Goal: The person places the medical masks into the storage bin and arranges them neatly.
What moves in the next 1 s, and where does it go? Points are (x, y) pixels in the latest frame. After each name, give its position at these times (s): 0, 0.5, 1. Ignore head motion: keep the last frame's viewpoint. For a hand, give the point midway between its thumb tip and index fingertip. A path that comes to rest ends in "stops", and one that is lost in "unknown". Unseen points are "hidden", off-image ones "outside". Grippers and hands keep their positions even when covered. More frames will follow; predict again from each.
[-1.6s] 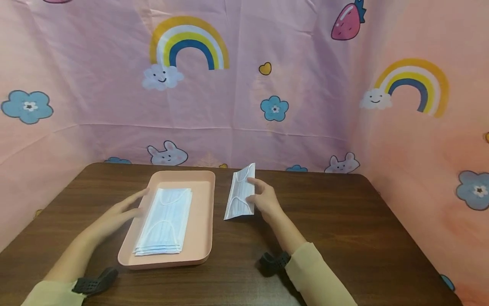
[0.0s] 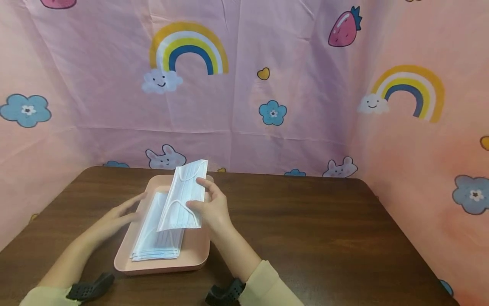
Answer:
light blue medical mask: (184, 196) (170, 207) (160, 219)
right hand: (184, 192) (170, 201) (160, 210)

